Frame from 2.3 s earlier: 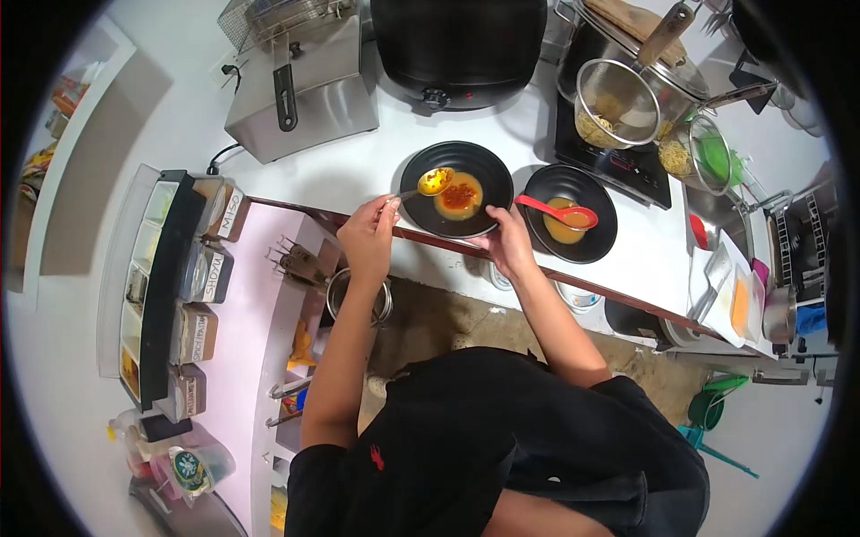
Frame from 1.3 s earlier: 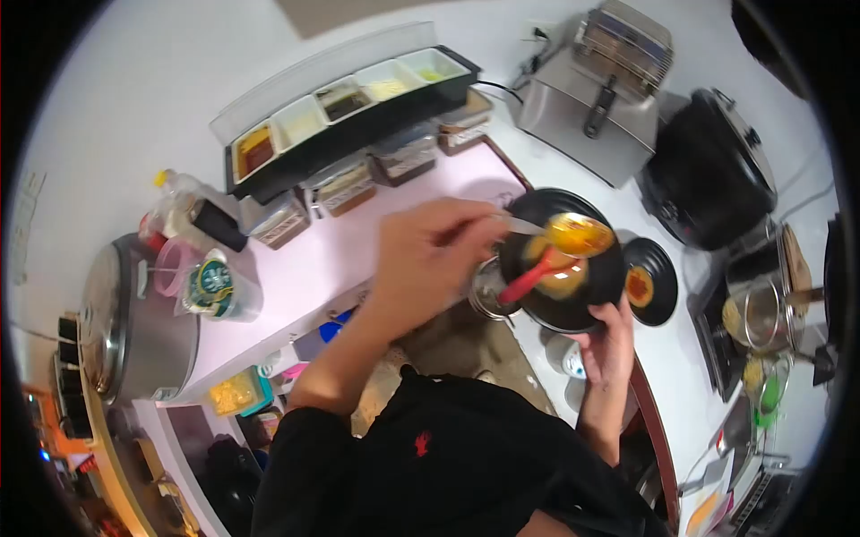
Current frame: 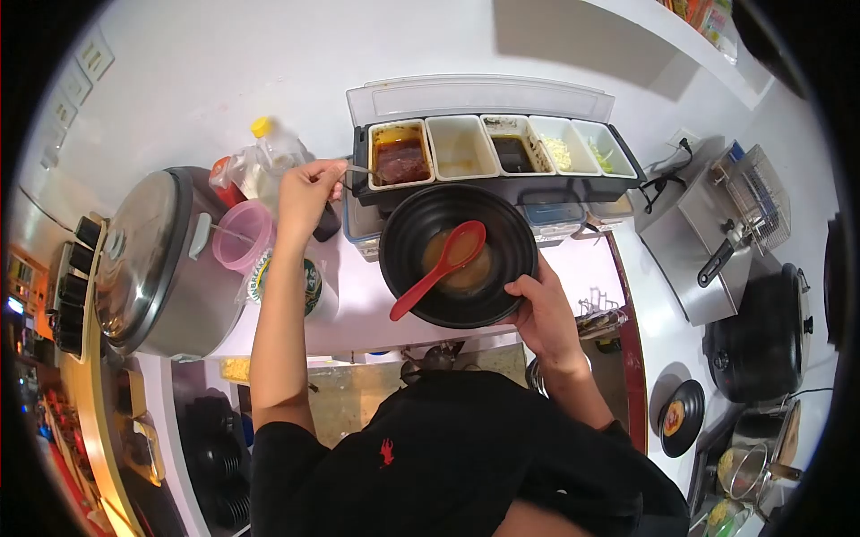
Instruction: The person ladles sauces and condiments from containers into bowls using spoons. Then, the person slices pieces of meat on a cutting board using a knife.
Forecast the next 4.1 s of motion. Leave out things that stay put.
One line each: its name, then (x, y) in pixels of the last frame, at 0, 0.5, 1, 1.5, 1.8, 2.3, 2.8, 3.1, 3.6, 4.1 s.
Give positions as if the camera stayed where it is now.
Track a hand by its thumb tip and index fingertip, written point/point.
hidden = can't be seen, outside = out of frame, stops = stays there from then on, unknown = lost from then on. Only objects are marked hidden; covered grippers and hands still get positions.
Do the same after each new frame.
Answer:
metal spoon: (376, 170) (376, 174) (378, 173) (378, 139) (432, 228) (386, 168) (405, 174) hidden hidden hidden
black ribbed bowl (with red spoon): (458, 256) (456, 255) (455, 253) (444, 230) (425, 215) (429, 205) (551, 265) (615, 306) (630, 378) (626, 458)
red soup spoon: (443, 266) (441, 266) (440, 264) (427, 240) (425, 204) (410, 216) (538, 273) (605, 312) (621, 384) (617, 461)
clear condiment tray lid: (481, 98) (481, 98) (481, 98) (481, 98) (481, 98) (481, 98) (481, 98) (513, 93) (520, 95) (526, 127)
left hand: (344, 163)/(347, 167) (364, 172)/(359, 173) (343, 167)/(347, 171) (321, 146)/(323, 147) (388, 248)/(388, 226) (315, 197)/(309, 183) (388, 158)/(370, 167) (435, 87)/(439, 64) (484, 91)/(481, 80) (508, 146)/(512, 133)
right hand: (510, 283)/(504, 240) (508, 280)/(500, 237) (508, 277)/(499, 237) (498, 252)/(487, 209) (481, 235)/(470, 195) (485, 228)/(473, 188) (593, 304)/(592, 252) (641, 352)/(646, 305) (635, 420)/(652, 386) (618, 495)/(642, 470)

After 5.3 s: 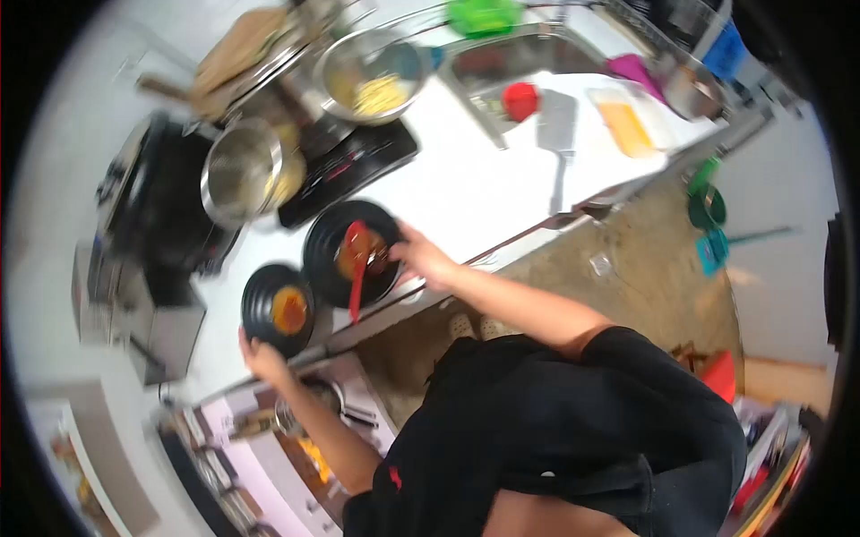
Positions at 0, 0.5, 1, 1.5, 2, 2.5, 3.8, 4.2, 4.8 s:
black ribbed bowl (with red spoon): (353, 254) (366, 240) stops
red soup spoon: (357, 266) (370, 251) stops
clear plastic container with orange slices: (626, 125) (626, 125) (628, 110) (611, 30) (611, 37) stops
steel cleaver: (556, 137) (556, 137) (556, 137) (556, 137) (556, 137) (556, 137) (554, 131) (579, 132) (589, 132)
block of cooked pork: hidden hidden (708, 94) (708, 94) (717, 94) (728, 95) (615, 120) (609, 120) (635, 111)
left hand: (253, 340)/(240, 327) (391, 182)/(380, 156) (658, 136)/(656, 134) (639, 43)/(632, 39) (634, 61)/(631, 45) (657, 159)/(652, 148) (592, 166)/(571, 147) (608, 153)/(591, 153) (618, 154)/(601, 155)
right hand: (390, 254)/(384, 216) (622, 189)/(633, 169) (740, 253)/(742, 244) (739, 117)/(740, 104) (701, 97)/(697, 87) (735, 108)/(718, 83) (618, 122)/(603, 107) (603, 138)/(603, 117) (631, 114)/(627, 98)

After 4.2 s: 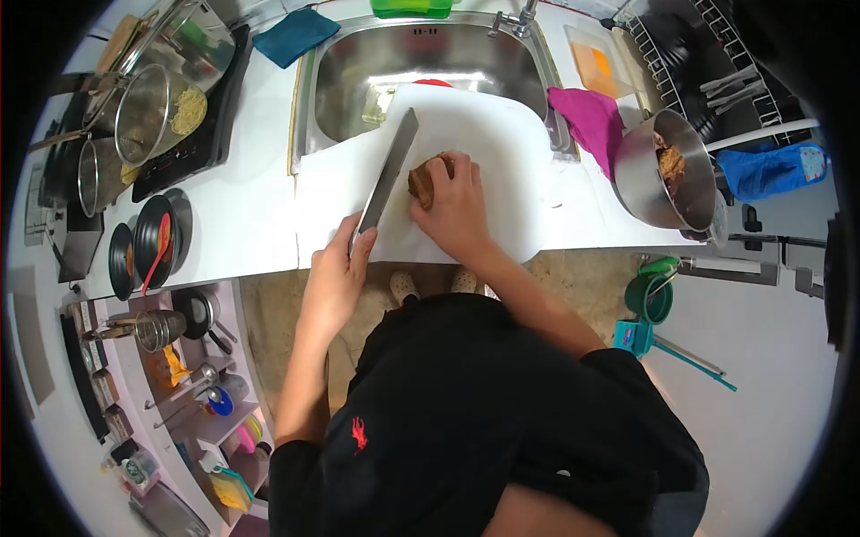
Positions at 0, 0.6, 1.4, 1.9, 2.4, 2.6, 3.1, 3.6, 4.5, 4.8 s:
steel cleaver: (386, 181) (402, 183) (460, 185) (498, 136) (390, 187) (413, 178) (448, 144) (418, 114) (353, 180) (428, 175)
block of cooked pork: (429, 180) (486, 180) (480, 183) (493, 180) (486, 200) (484, 186) (475, 194) (475, 194) (449, 174) (459, 195)
thin pork trimming: hidden hidden hidden hidden hidden hidden (421, 161) (453, 125) (511, 122) (511, 122)
left hand: (367, 234)/(362, 221) (384, 241)/(377, 227) (436, 246)/(434, 221) (483, 183)/(477, 169) (383, 226)/(385, 214) (392, 232)/(393, 214) (423, 219)/(421, 188) (391, 196)/(395, 166) (340, 253)/(344, 224) (397, 257)/(396, 230)
right hand: (419, 198)/(433, 170) (492, 177)/(505, 152) (473, 205)/(477, 182) (472, 204)/(479, 185) (484, 202)/(475, 181) (498, 167)/(488, 154) (506, 135)/(482, 122) (473, 84)/(440, 100) (458, 185)/(455, 165) (462, 182)/(472, 159)

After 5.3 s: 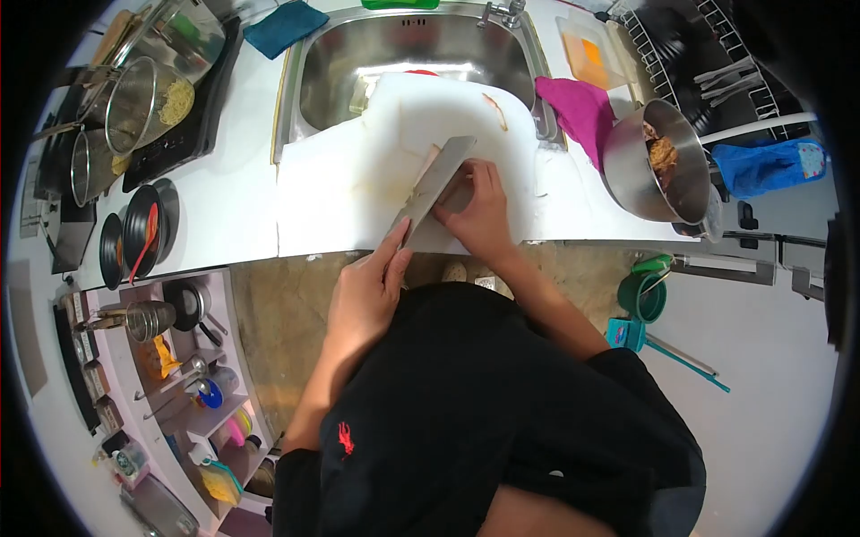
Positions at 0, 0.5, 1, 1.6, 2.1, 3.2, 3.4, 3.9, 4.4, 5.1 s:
steel cleaver: (433, 188) (439, 214) (437, 198) (425, 181) (428, 187) (419, 159) (419, 139) (338, 176) (370, 179) (410, 190)
block of cooked pork: (457, 188) (463, 185) (469, 182) (447, 161) hidden hidden (431, 151) (405, 138) (429, 177) (433, 186)
left hand: (407, 252)/(402, 221) (414, 282)/(409, 249) (400, 280)/(397, 247) (401, 257)/(395, 227) (405, 268)/(399, 232) (392, 239)/(389, 209) (394, 210)/(394, 187) (319, 240)/(327, 224) (346, 248)/(352, 227) (383, 266)/(383, 238)
right hand: (435, 203)/(456, 163) (441, 206)/(457, 163) (445, 194)/(453, 165) (448, 142)/(445, 140) (426, 158)/(438, 146) (434, 134)/(434, 136) (432, 134)/(434, 137) (403, 149)/(414, 120) (436, 179)/(440, 128) (436, 209)/(440, 166)

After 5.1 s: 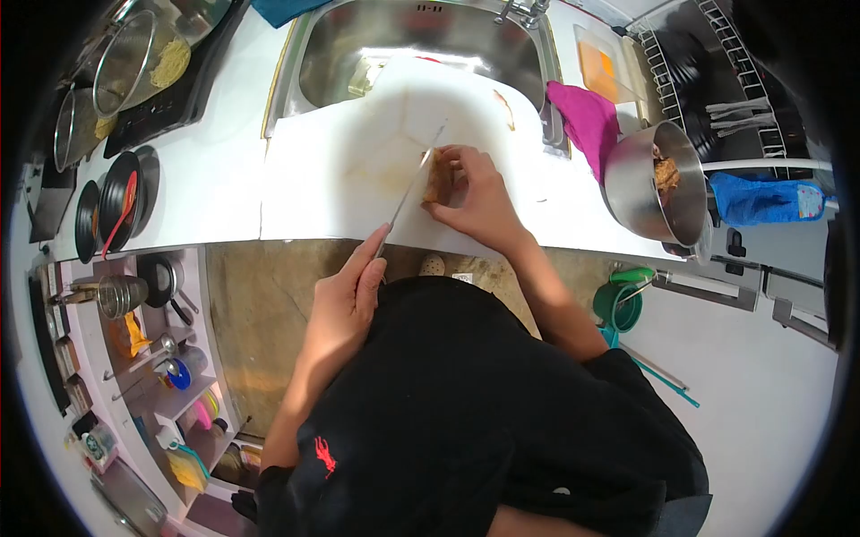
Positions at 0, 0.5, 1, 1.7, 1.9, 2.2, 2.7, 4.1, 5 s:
steel cleaver: (414, 181) (428, 207) (420, 220) (427, 194) (430, 181) (431, 173) (418, 188) (410, 192) (423, 173)
block of cooked pork: (438, 180) (450, 193) (448, 190) (446, 186) (445, 185) (443, 184) (434, 182) (428, 178) (436, 176)
left hand: (378, 261)/(378, 229) (397, 298)/(391, 254) (399, 304)/(391, 261) (404, 280)/(394, 246) (406, 264)/(399, 234) (409, 255)/(401, 229) (396, 277)/(390, 249) (394, 274)/(392, 253) (409, 253)/(402, 225)
right hand: (435, 203)/(445, 159) (417, 207)/(434, 162) (409, 203)/(430, 162) (417, 203)/(437, 161) (418, 202)/(437, 162) stops

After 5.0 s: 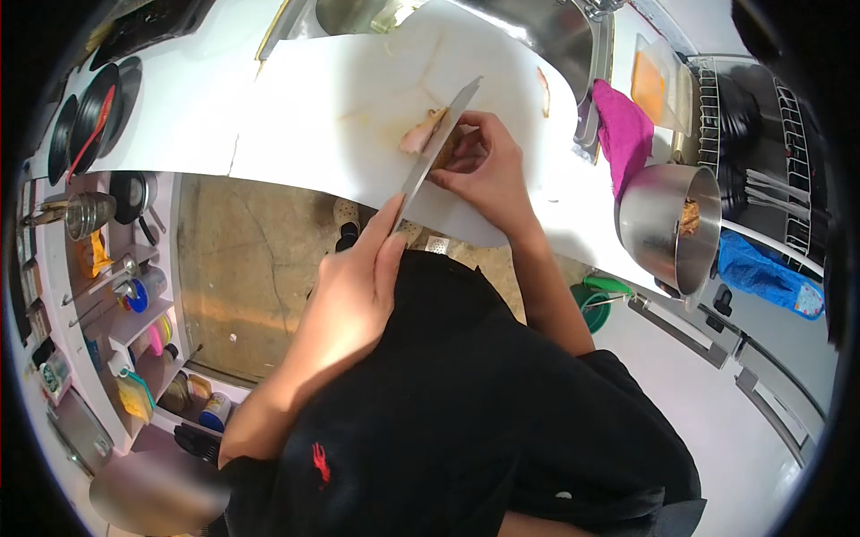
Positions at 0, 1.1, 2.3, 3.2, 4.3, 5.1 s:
steel cleaver: (438, 142) (413, 159) (440, 174) (441, 160) (457, 113) (439, 132)
block of cooked pork: (449, 145) (440, 142) hidden (468, 155) (449, 143) (436, 140)
left hand: (398, 236)/(396, 197) (373, 242)/(376, 205) (394, 283)/(388, 225) (394, 266)/(388, 210) (408, 206)/(406, 170) (389, 224)/(392, 191)

